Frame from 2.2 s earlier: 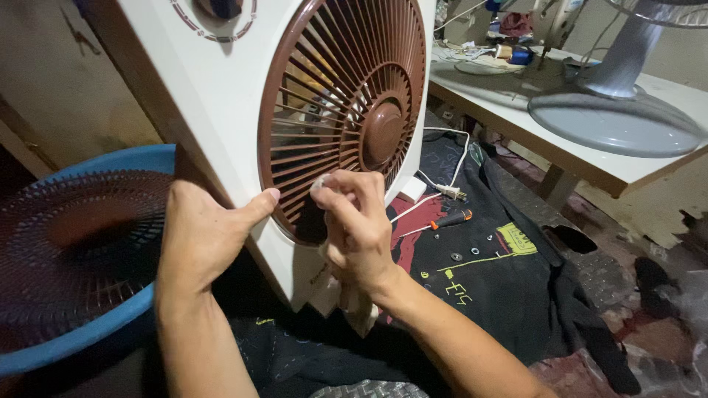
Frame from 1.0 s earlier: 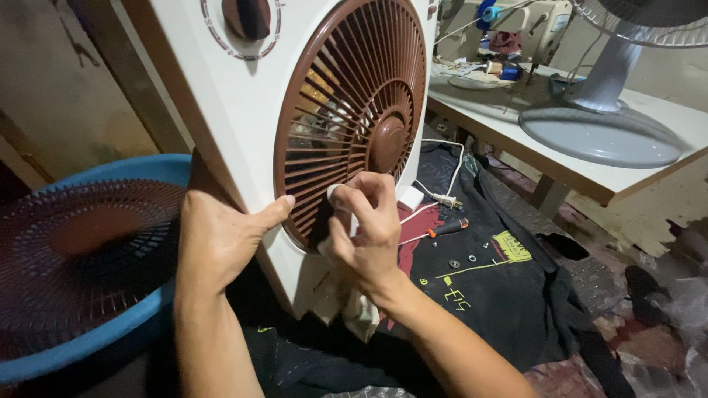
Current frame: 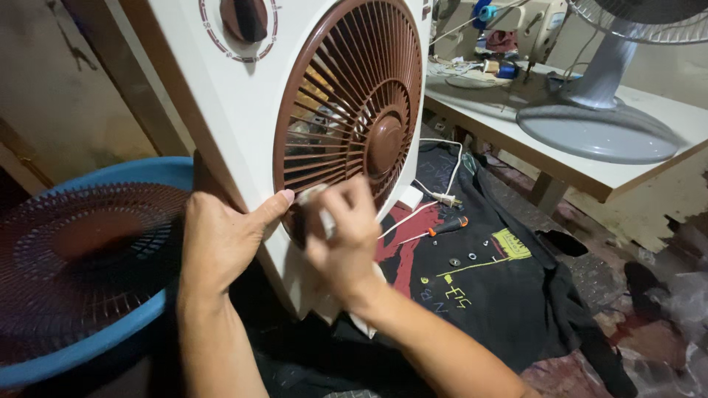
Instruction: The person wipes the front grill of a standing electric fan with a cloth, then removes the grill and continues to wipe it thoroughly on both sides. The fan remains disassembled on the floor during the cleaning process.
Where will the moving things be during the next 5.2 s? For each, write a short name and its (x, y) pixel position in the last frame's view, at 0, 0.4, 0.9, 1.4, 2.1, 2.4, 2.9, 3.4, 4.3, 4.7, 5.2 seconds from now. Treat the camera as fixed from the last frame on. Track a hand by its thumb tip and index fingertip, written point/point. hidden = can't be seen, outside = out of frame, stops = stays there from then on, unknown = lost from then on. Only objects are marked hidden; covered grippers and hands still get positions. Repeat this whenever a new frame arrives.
white box fan: (315, 122) (306, 123) (305, 123) (307, 123) (311, 121) (312, 119) (309, 119) (304, 122) (275, 122) (273, 118) (282, 103)
off-white cloth: (332, 290) (341, 276) (380, 266) (337, 316) (341, 277) (375, 272) (363, 284) (361, 265) (370, 255) (374, 252) (392, 248)
left hand: (289, 196)/(265, 180) (283, 187)/(254, 180) (283, 174)/(250, 169) (287, 175)/(253, 174) (292, 172)/(249, 156) (293, 170)/(255, 167) (290, 170)/(253, 169) (290, 170)/(243, 174) (269, 171)/(233, 157) (276, 157)/(231, 147) (298, 128)/(245, 125)
right hand: (314, 210)/(314, 198) (363, 197)/(358, 189) (329, 231)/(323, 215) (318, 238)/(302, 218) (356, 197)/(358, 182) (290, 250)/(300, 217) (308, 249)/(303, 229) (322, 200)/(322, 191) (400, 181)/(406, 180) (415, 180)/(420, 176) (452, 177)/(458, 176)

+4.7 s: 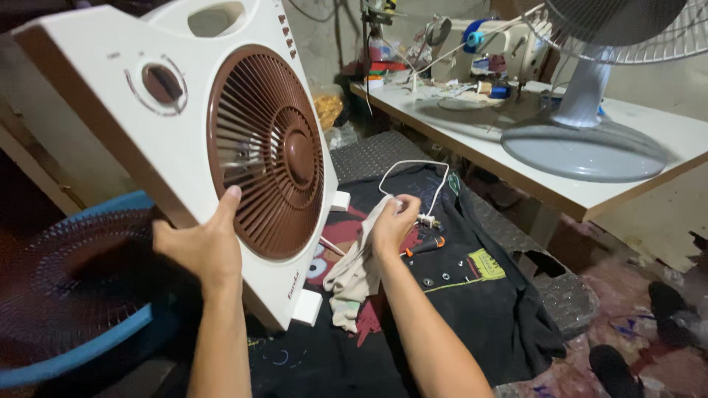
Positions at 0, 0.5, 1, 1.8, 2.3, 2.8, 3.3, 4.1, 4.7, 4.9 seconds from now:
white box fan: (238, 153) (252, 138) (297, 105) (329, 101) (328, 119) stops
off-white cloth: (354, 271) (375, 267) (380, 261) (416, 206) (373, 252) (307, 267) (311, 270) (302, 268) (344, 255) (344, 252)
round brown fan grill: (83, 276) (83, 276) (83, 276) (83, 276) (83, 276) (83, 276) (66, 261) outside (73, 215) (165, 242)
left hand: (231, 187)/(192, 180) (258, 160)/(211, 160) (325, 129)/(270, 130) (400, 102)/(348, 109) (328, 175)/(293, 143) (46, 257)/outside (4, 253)/outside outside outside (63, 233)/(95, 222)
right hand: (394, 201)/(400, 198) (433, 198)/(439, 197) (439, 190)/(445, 188) (432, 189)/(436, 186) (413, 180)/(413, 178) (295, 265)/(294, 237) (302, 279)/(294, 254) (305, 294)/(289, 260) (334, 221)/(332, 216) (334, 212)/(332, 209)

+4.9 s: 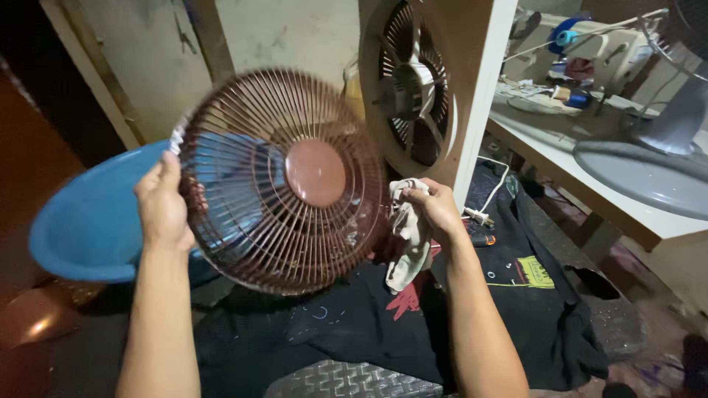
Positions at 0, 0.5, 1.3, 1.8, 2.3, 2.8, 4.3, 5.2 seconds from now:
off-white cloth: (406, 234) (356, 206) (353, 231) (289, 142) (309, 242) (286, 172) (349, 181) (356, 222)
round brown fan grill: (285, 179) (276, 199) (276, 200) (274, 201) (263, 203) (274, 206) (273, 202) (305, 147)
left hand: (168, 153)/(195, 150) (212, 167)/(215, 156) (220, 179)/(213, 170) (222, 181)/(214, 171) (218, 180)/(216, 173) (222, 184)/(210, 174) (220, 181)/(212, 172) (300, 133)/(316, 135)
right hand: (406, 193)/(403, 189) (351, 203)/(359, 173) (281, 196)/(283, 191) (282, 136)/(294, 134) (288, 185)/(289, 183) (265, 135)/(284, 123) (329, 178)/(327, 165) (369, 211)/(376, 176)

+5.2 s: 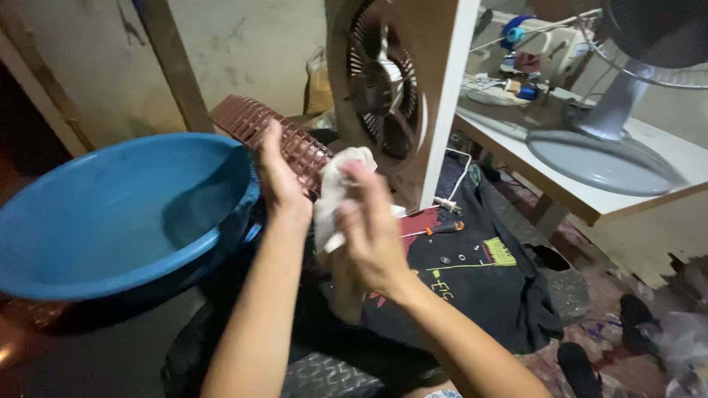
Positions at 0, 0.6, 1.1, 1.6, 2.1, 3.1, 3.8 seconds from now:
off-white cloth: (337, 216) (330, 206) (385, 171) (316, 159) (314, 186) (323, 130) (323, 123)
round brown fan grill: (277, 144) (294, 130) (336, 168) (357, 135) (351, 156) (312, 173) (318, 186)
left hand: (270, 130)/(287, 132) (296, 145)/(310, 144) (318, 104)/(334, 120) (286, 112)/(319, 136) (279, 130)/(313, 149) (289, 57)/(281, 79) (309, 66)/(298, 84)
right hand: (349, 203)/(354, 169) (344, 173)/(353, 163) (410, 127)/(416, 118) (309, 194)/(300, 157) (294, 219)/(293, 186) (318, 145)/(316, 121) (321, 109)/(330, 91)

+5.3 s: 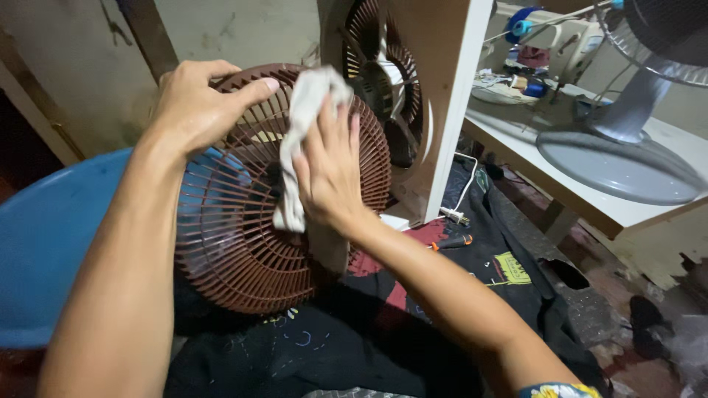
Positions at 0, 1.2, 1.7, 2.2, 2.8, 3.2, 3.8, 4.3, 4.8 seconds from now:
off-white cloth: (308, 149) (341, 86) (370, 168) (372, 172) (366, 175) (359, 182) (340, 185) (334, 194) (339, 186)
round brown fan grill: (279, 190) (328, 201) (329, 194) (333, 188) (335, 185) (336, 185) (319, 213) (315, 218) (311, 209)
left hand: (269, 91)/(249, 85) (284, 75)/(271, 119) (290, 82)/(289, 97) (302, 72)/(294, 99) (301, 68)/(294, 100) (301, 67)/(292, 99) (284, 75)/(268, 88) (270, 82)/(252, 94) (272, 78)/(256, 93)
right hand: (297, 154)/(311, 111) outside (299, 53)/(312, 7) (331, 123)/(340, 87) (326, 92)/(349, 81) (319, 88)/(342, 88) (277, 137)/(285, 91) (280, 104)/(294, 91) (300, 177)/(310, 129)

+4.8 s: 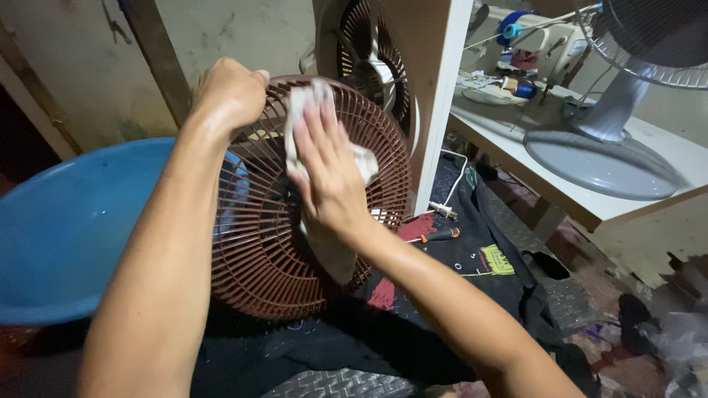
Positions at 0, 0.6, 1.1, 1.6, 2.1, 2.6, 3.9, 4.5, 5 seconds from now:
off-white cloth: (330, 177) (329, 174) (385, 188) (326, 162) (329, 165) (340, 164) (340, 182) (332, 219) (341, 157)
round brown fan grill: (304, 201) (306, 202) (293, 179) (292, 189) (296, 193) (302, 191) (300, 182) (291, 184) (282, 191)
left hand: (265, 74)/(249, 89) (267, 74)/(254, 89) (239, 77)/(232, 115) (235, 76)/(236, 90) (281, 69)/(267, 73) (287, 82)/(275, 80) (285, 70)/(272, 69) (288, 105)/(248, 88) (281, 131)/(238, 94)
right hand: (292, 168)/(302, 122) (289, 150)/(301, 101) (436, 97)/(420, 99) (288, 88)/(292, 58) (306, 110)/(303, 67) (322, 81)/(335, 90) (290, 178)/(309, 115) (331, 189)/(321, 168) (298, 47)/(304, 60)

